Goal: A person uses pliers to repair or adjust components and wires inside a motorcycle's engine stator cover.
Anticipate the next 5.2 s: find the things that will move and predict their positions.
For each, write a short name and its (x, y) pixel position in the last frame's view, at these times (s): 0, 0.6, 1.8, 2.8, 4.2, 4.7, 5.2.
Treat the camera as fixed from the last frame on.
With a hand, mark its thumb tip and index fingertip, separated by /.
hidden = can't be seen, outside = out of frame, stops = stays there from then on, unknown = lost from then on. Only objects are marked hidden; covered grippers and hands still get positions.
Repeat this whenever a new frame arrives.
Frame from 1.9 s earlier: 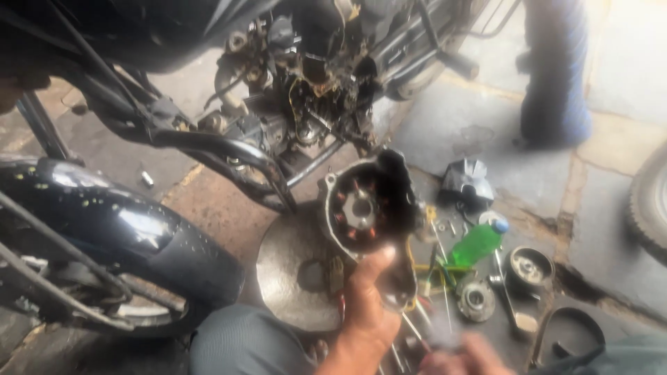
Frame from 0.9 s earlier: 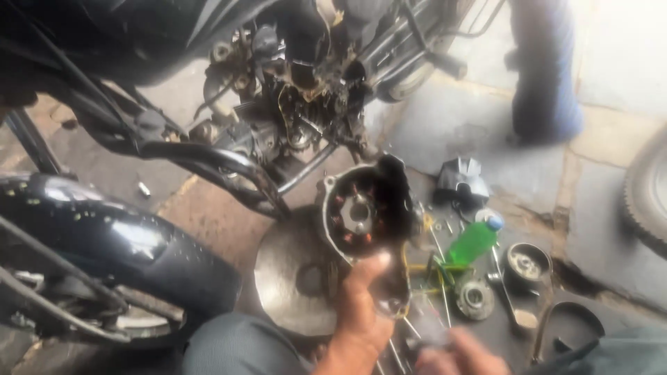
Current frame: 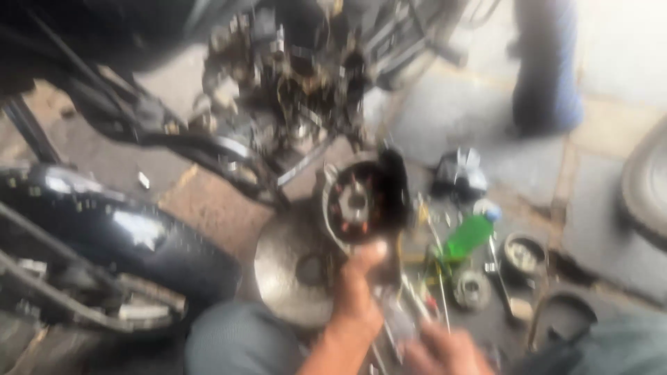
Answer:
engine stator cover with copper coils: (365, 219) (382, 229) (393, 219) (391, 219) (368, 218) (357, 210) (351, 190)
red-handled pliers: (412, 339) (427, 330) (445, 315) (441, 320) (441, 318) (428, 318) (430, 270)
left hand: (377, 251)/(384, 241) (383, 244)/(395, 232) (388, 244)/(399, 244) (389, 242)/(405, 242) (371, 240)/(383, 230) (362, 228)/(372, 217) (362, 212)/(375, 205)
right hand: (418, 342)/(419, 323) (426, 328)/(428, 330) (425, 325)/(423, 323) (425, 338)/(428, 334) (456, 344)/(439, 315) (451, 344)/(447, 311) (419, 298)/(427, 280)

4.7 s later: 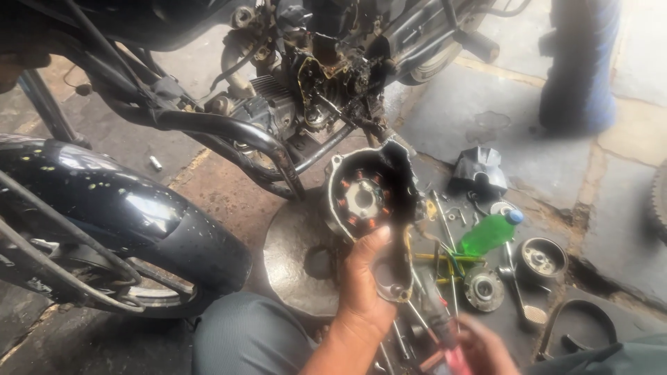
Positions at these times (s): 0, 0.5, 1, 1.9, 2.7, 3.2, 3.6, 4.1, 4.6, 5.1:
engine stator cover with copper coils: (375, 211) (370, 190) (368, 171) (373, 206) (373, 215) (377, 227) (387, 234) (399, 237) (391, 237) (379, 221)
red-handled pliers: (443, 328) (444, 279) (439, 285) stops
dark blue rag: hidden (447, 341) (457, 335) (471, 346) hidden hidden hidden hidden hidden hidden
left hand: (381, 231)/(391, 219) (382, 214)/(394, 207) (385, 199)/(381, 179) (373, 224)/(383, 196) (374, 220)/(394, 203) (370, 237)/(390, 216) (373, 243)/(385, 217) (421, 279)/(377, 228) (422, 265)/(368, 214) (352, 231)/(372, 209)
right hand: (461, 352)/(457, 318) (428, 302)/(437, 284) outside (500, 337)/(485, 315) unknown

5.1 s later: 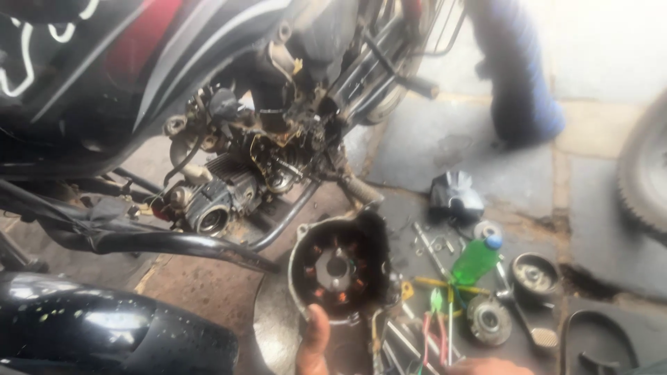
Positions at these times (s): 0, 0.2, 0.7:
engine stator cover with copper coils: (344, 286) (349, 291) (365, 296)
left hand: (310, 312)/(338, 268) (309, 309)/(348, 278) (327, 291)/(352, 277)
right hand: (448, 359)/(444, 347) (454, 355)/(447, 342) (464, 323)/(455, 309)

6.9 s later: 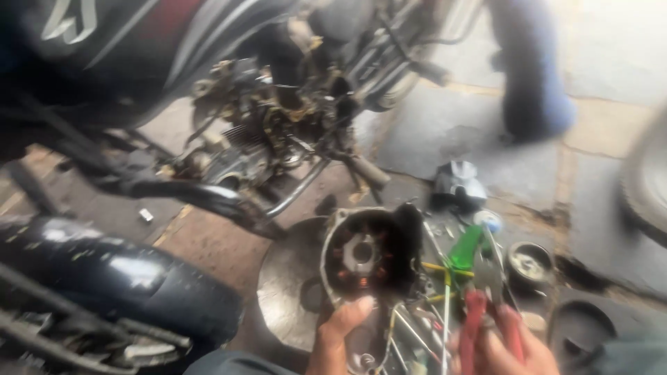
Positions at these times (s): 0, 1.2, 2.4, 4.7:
engine stator cover with copper coils: hidden (371, 278) (379, 296) (372, 279)
red-handled pliers: (489, 307) (463, 353) (472, 359) (435, 349)
right hand: (479, 326)/(483, 302) (477, 364)/(446, 363) (466, 362)/(456, 350) (436, 370)/(435, 349)

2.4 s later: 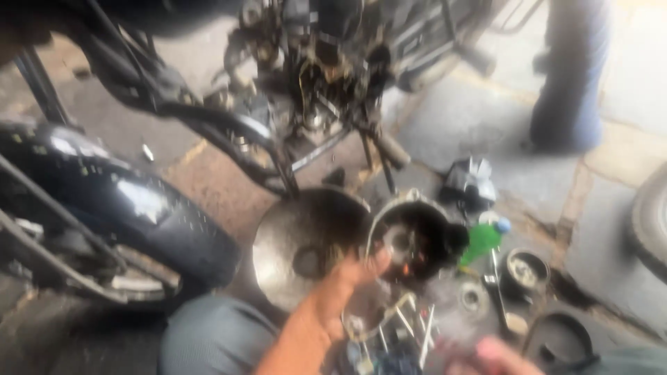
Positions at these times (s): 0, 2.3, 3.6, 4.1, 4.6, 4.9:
engine stator cover with copper coils: (406, 255) (399, 240) (384, 212) (377, 205) (375, 210) (374, 204)
red-handled pliers: (466, 339) (433, 323) hidden hidden (469, 333) (438, 334)
left hand: (387, 251)/(400, 241) (384, 243)/(394, 228) (367, 232)/(408, 231) (370, 226)/(399, 213) (376, 239)/(390, 223) (376, 232)/(393, 218)
right hand: (460, 340)/(451, 329) (431, 342)/(433, 323) unknown

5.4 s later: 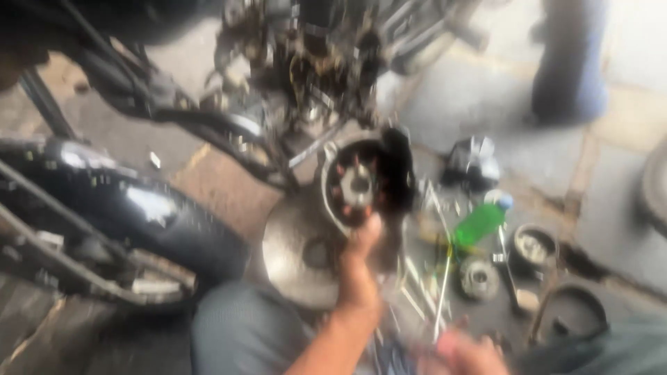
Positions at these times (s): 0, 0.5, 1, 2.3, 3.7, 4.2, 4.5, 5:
engine stator cover with copper coils: (368, 201) (364, 209) (385, 213) (388, 220) (385, 216) (379, 217) (380, 213) (379, 205)
red-handled pliers: (427, 335) (465, 327) (479, 335) (466, 350) (431, 332) (430, 344) (429, 337) (422, 328)
left hand: (372, 230)/(386, 217) (365, 234)/(380, 215) (376, 235)/(400, 221) (378, 237)/(393, 230) (380, 234)/(394, 222) (378, 238)/(391, 231) (375, 243)/(389, 241) (374, 237)/(389, 234)
right hand: (456, 341)/(453, 323) (464, 348)/(467, 324) (457, 340)/(444, 338) (446, 344)/(442, 324) (449, 350)/(441, 338) (460, 351)/(455, 341) (461, 339)/(436, 323) (459, 326)/(435, 322)

